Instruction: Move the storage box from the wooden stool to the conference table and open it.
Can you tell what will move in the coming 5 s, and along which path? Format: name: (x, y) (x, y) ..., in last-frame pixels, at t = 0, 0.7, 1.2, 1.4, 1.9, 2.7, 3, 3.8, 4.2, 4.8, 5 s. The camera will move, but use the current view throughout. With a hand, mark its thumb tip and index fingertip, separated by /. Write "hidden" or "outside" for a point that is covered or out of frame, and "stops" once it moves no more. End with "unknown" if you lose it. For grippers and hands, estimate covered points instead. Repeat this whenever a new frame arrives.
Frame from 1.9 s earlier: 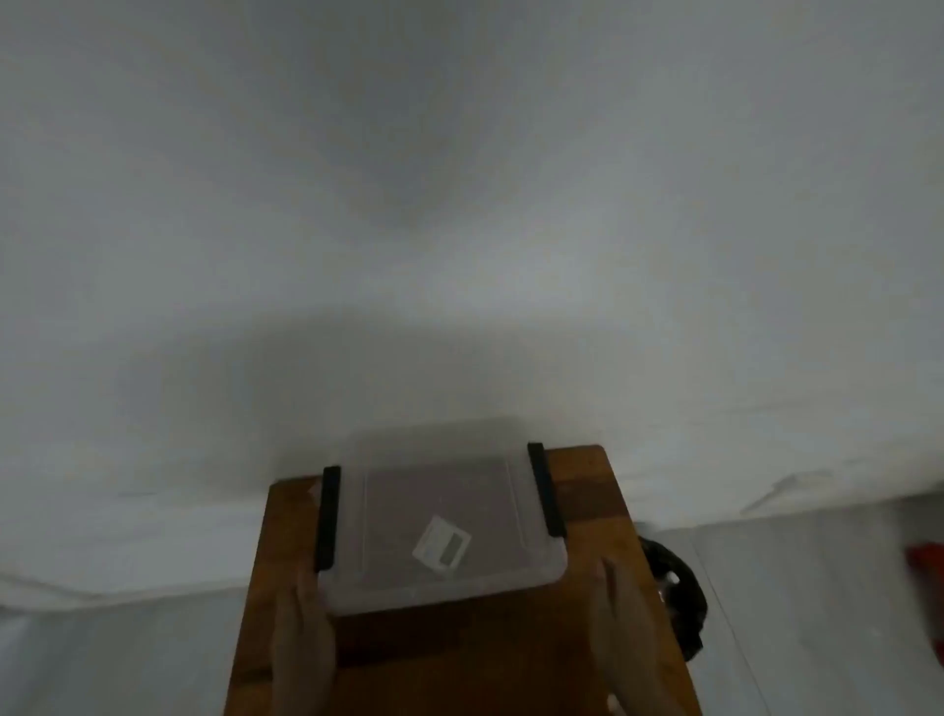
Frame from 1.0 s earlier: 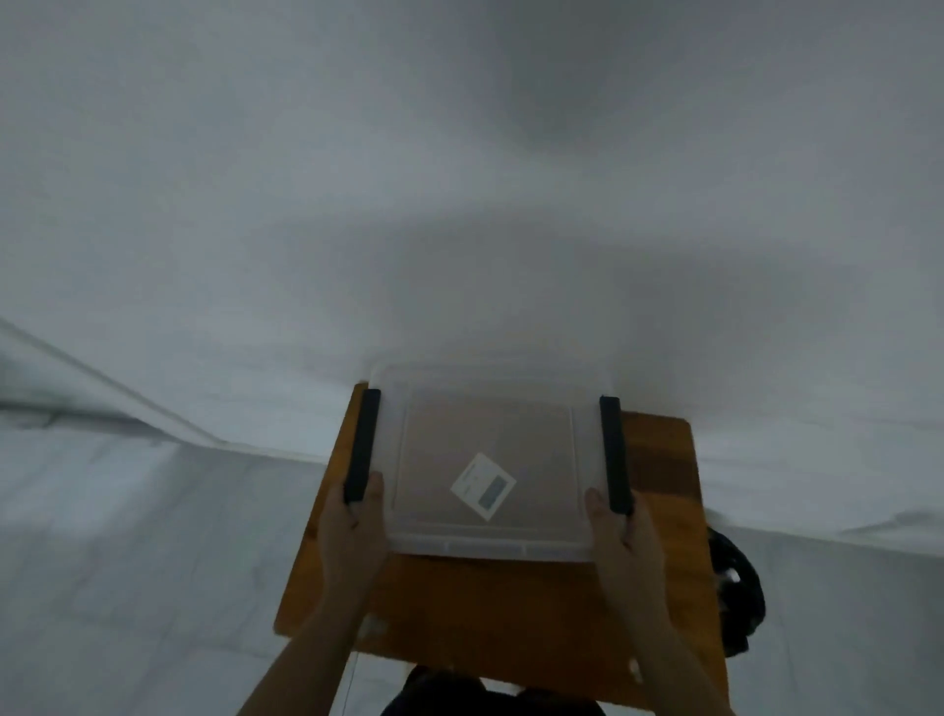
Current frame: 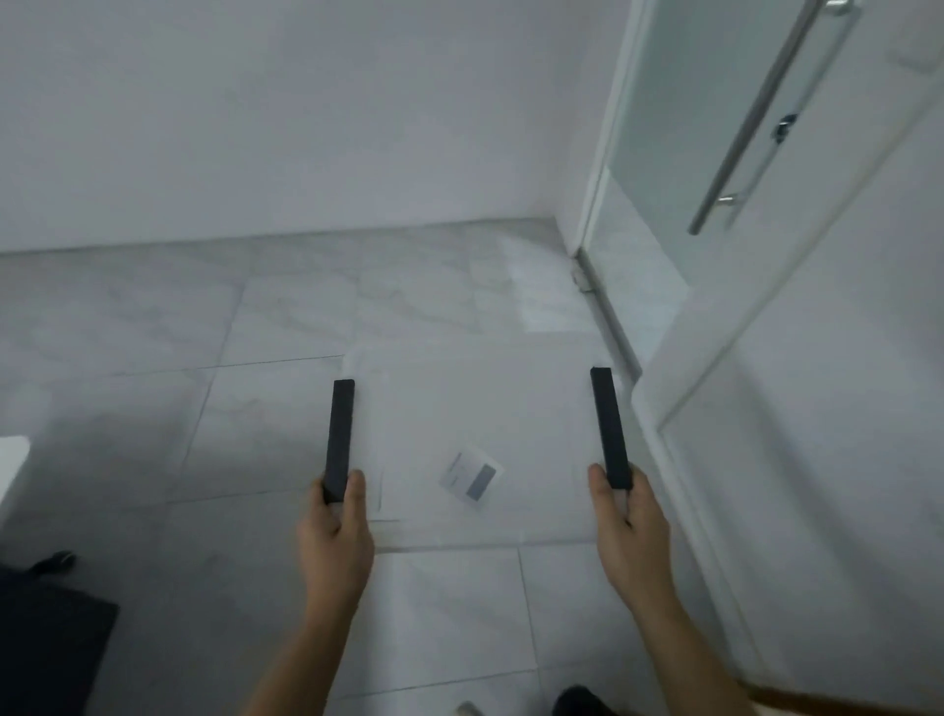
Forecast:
clear storage box with black latches: (476, 450) (227, 253) (32, 206) outside outside outside outside outside outside outside outside
clear plastic lid: (476, 438) (223, 249) (27, 204) outside outside outside outside outside outside outside outside
small white remote control: (472, 477) (240, 279) (53, 229) outside outside outside outside outside outside outside outside
left hand: (353, 474)/(356, 493) (145, 289)/(152, 292) outside outside outside outside outside outside outside outside outside
right hand: (598, 471)/(598, 467) (303, 218)/(308, 226) (92, 163)/(105, 175) (42, 154)/(56, 167) outside outside outside outside outside outside outside

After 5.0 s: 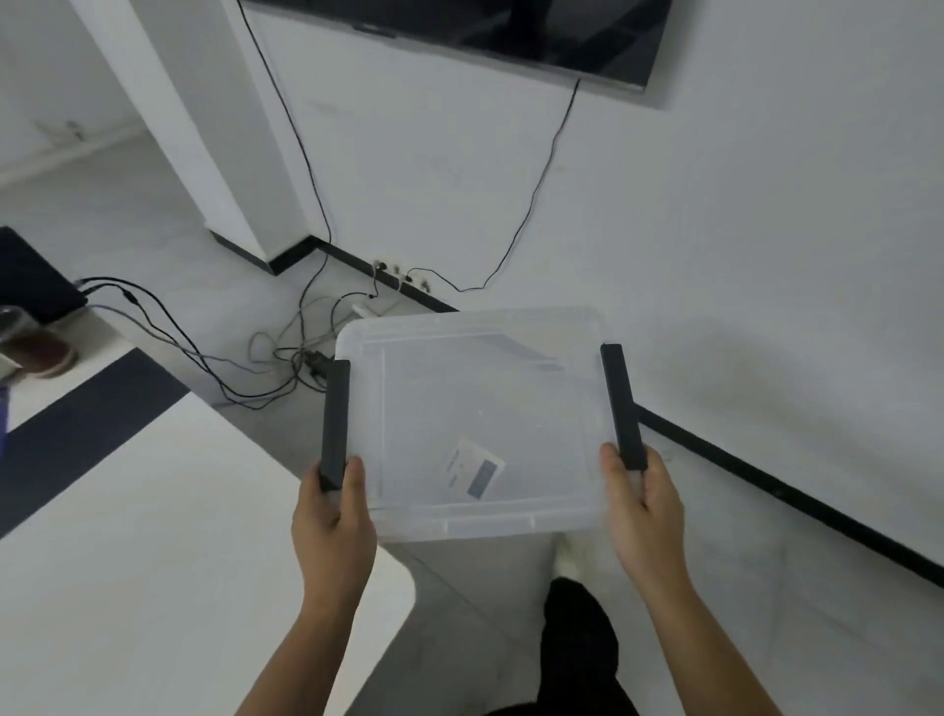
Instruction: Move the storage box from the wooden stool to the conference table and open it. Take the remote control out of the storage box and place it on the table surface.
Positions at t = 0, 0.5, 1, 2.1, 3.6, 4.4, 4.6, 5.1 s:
clear storage box with black latches: (478, 433) (296, 325) (104, 441) outside stops
clear plastic lid: (478, 421) (288, 314) (89, 437) outside (1, 426) (159, 448) (160, 438) (160, 438)
small white remote control: (474, 471) (318, 347) (153, 441) (3, 494) (9, 495) stops
left hand: (347, 460)/(354, 483) (226, 390)/(227, 401) (76, 528)/(90, 543) outside outside (183, 484)/(180, 509) (74, 516)/(53, 563) (17, 505)/outside
right hand: (611, 448)/(608, 448) (371, 263)/(369, 269) (138, 342)/(147, 350) outside (14, 358)/(24, 353) (150, 397)/(133, 375) (58, 384)/(42, 369) (2, 499)/outside

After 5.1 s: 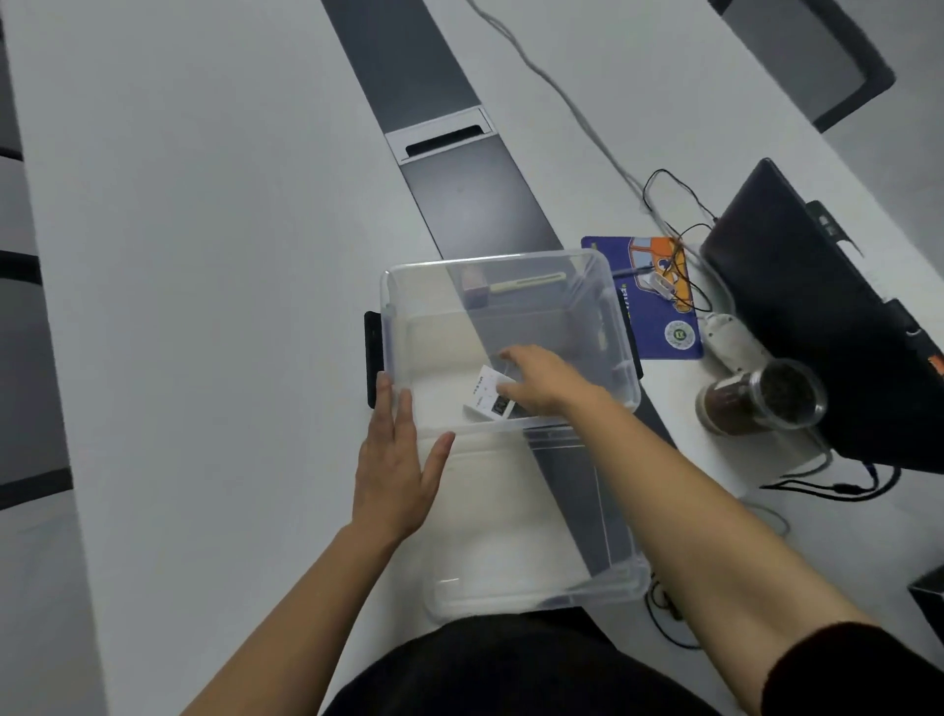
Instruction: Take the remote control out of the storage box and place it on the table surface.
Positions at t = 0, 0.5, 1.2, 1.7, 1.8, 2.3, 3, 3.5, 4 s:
small white remote control: (494, 394) (484, 394) (503, 473) (494, 525) (490, 529) (480, 533) (469, 509) (371, 533) (256, 514)
left hand: (445, 433)/(399, 386) (445, 434)/(400, 387) (464, 441)/(470, 452) (459, 510)/(444, 498) (455, 516)/(454, 518) (448, 532)/(450, 534) (440, 513)/(443, 511) (345, 516)/(348, 517) (243, 525)/(243, 508)
right hand: (501, 387)/(502, 355) (487, 399)/(495, 375) (506, 495)/(501, 481) (524, 512)/(510, 491) (518, 514)/(506, 496) (508, 520)/(495, 500) (486, 509)/(479, 469) (394, 535)/(380, 503) (291, 528)/(263, 510)

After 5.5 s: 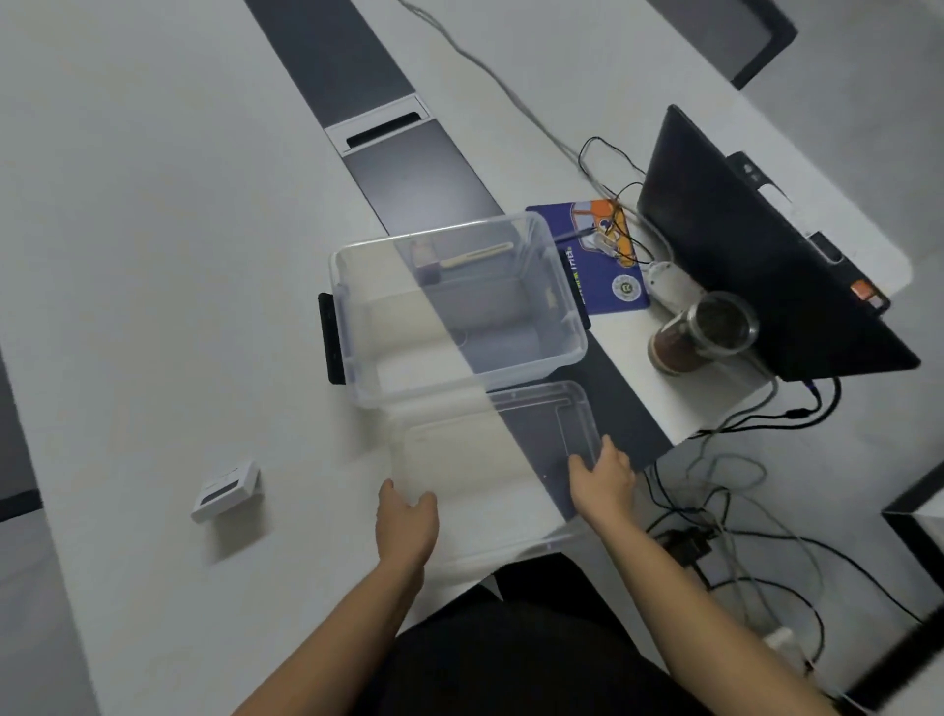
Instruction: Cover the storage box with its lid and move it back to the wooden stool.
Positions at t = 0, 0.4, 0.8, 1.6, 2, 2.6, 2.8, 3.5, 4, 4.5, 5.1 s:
clear storage box with black latches: (456, 312) (456, 312) (456, 312) (453, 348) (455, 377) (459, 377) (460, 375) (458, 372) (461, 365) (239, 695) outside
clear plastic lid: (499, 478) (488, 484) (468, 336) (453, 340) (455, 370) (459, 370) (460, 367) (458, 364) (456, 350) (217, 693) outside
left hand: (425, 496)/(394, 479) (386, 499)/(376, 493) (352, 374)/(344, 353) (343, 383)/(327, 342) (350, 408)/(320, 384) (409, 399)/(338, 397) (406, 397)/(338, 397) (397, 391)/(339, 377) (352, 421)/(290, 403) outside unknown
right hand: (575, 457)/(608, 439) (593, 463)/(600, 459) (588, 320)/(592, 295) (563, 335)/(567, 309) (569, 361)/(583, 334) (531, 362)/(585, 350) (534, 359)/(585, 351) (537, 358)/(580, 337) (557, 333)/(591, 285) (354, 570)/(350, 433) outside

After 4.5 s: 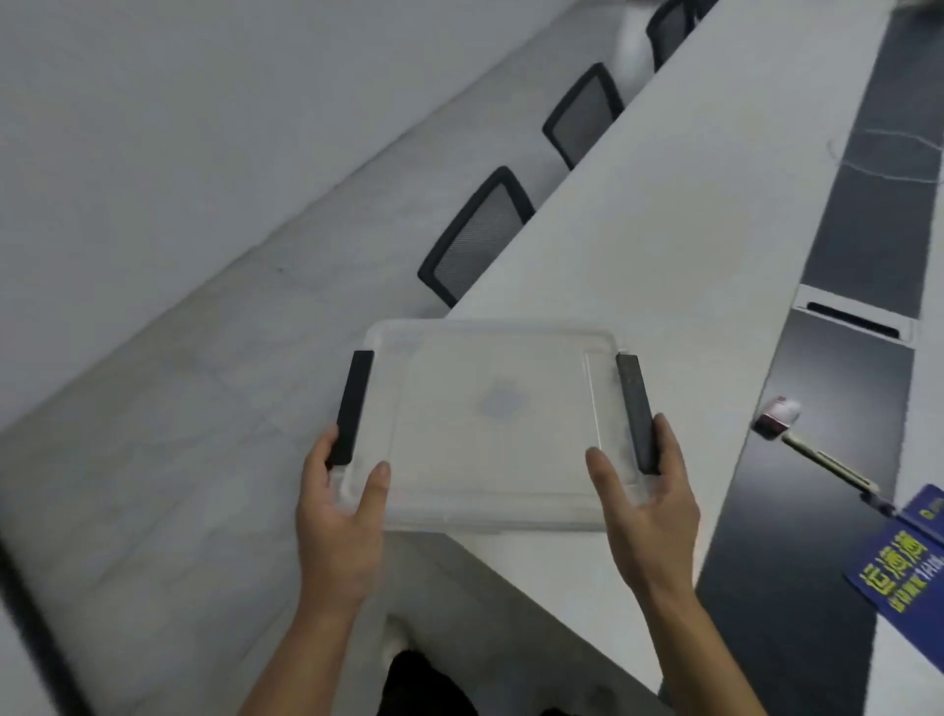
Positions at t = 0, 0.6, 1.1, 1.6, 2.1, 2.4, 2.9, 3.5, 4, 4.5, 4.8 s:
clear storage box with black latches: (494, 434) (50, 397) (100, 218) (204, 110) (370, 36) outside outside outside outside outside outside
clear plastic lid: (494, 421) (42, 387) (96, 209) (202, 103) (372, 31) outside outside outside outside outside outside
left hand: (381, 463)/(339, 424) outside (13, 244)/outside (151, 124)/(133, 113) (334, 36)/(331, 20) outside outside outside outside outside outside
right hand: (594, 456)/(655, 411) (129, 390)/(205, 335) (172, 225)/(215, 194) (245, 115)/(279, 94) (390, 52)/(423, 44) (448, 1)/outside outside outside outside outside outside

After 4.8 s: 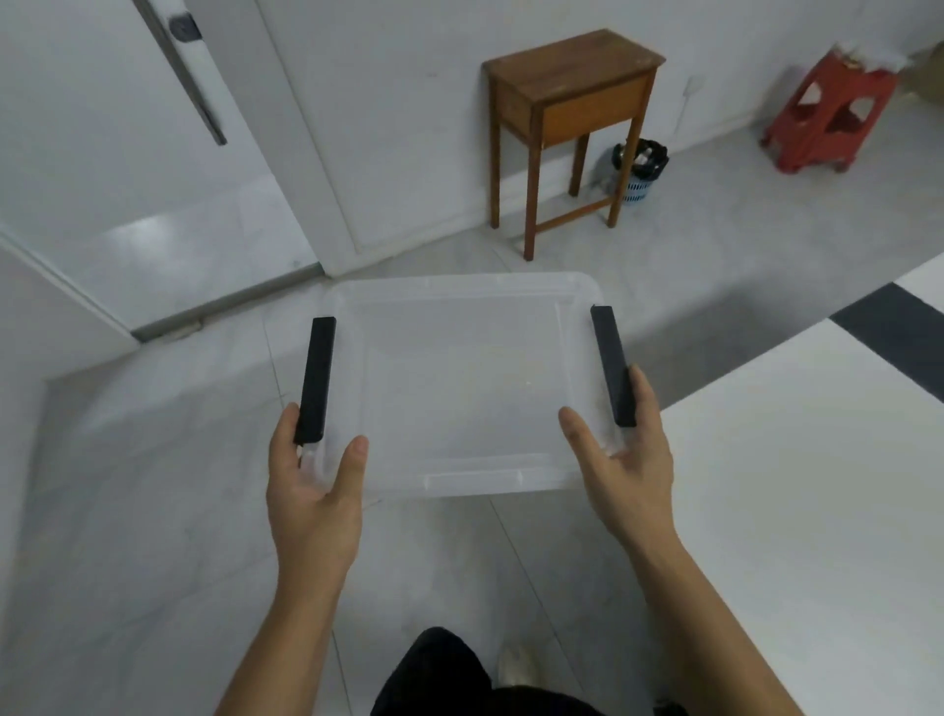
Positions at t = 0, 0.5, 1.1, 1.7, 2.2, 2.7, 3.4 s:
clear storage box with black latches: (463, 394) (470, 138) (575, 25) outside (572, 8) (571, 3) (563, 2)
clear plastic lid: (463, 382) (471, 132) (577, 20) outside (571, 6) (569, 2) outside
left hand: (359, 440)/(296, 401) (405, 156)/(376, 134) (526, 32)/(505, 13) (552, 5)/(531, 2) (553, 20)/(526, 24) (574, 12)/(537, 16) (566, 13)/(529, 17)
right hand: (569, 418)/(630, 369) (528, 156)/(578, 137) (615, 40)/(653, 36) outside outside (594, 6)/outside (586, 7)/outside

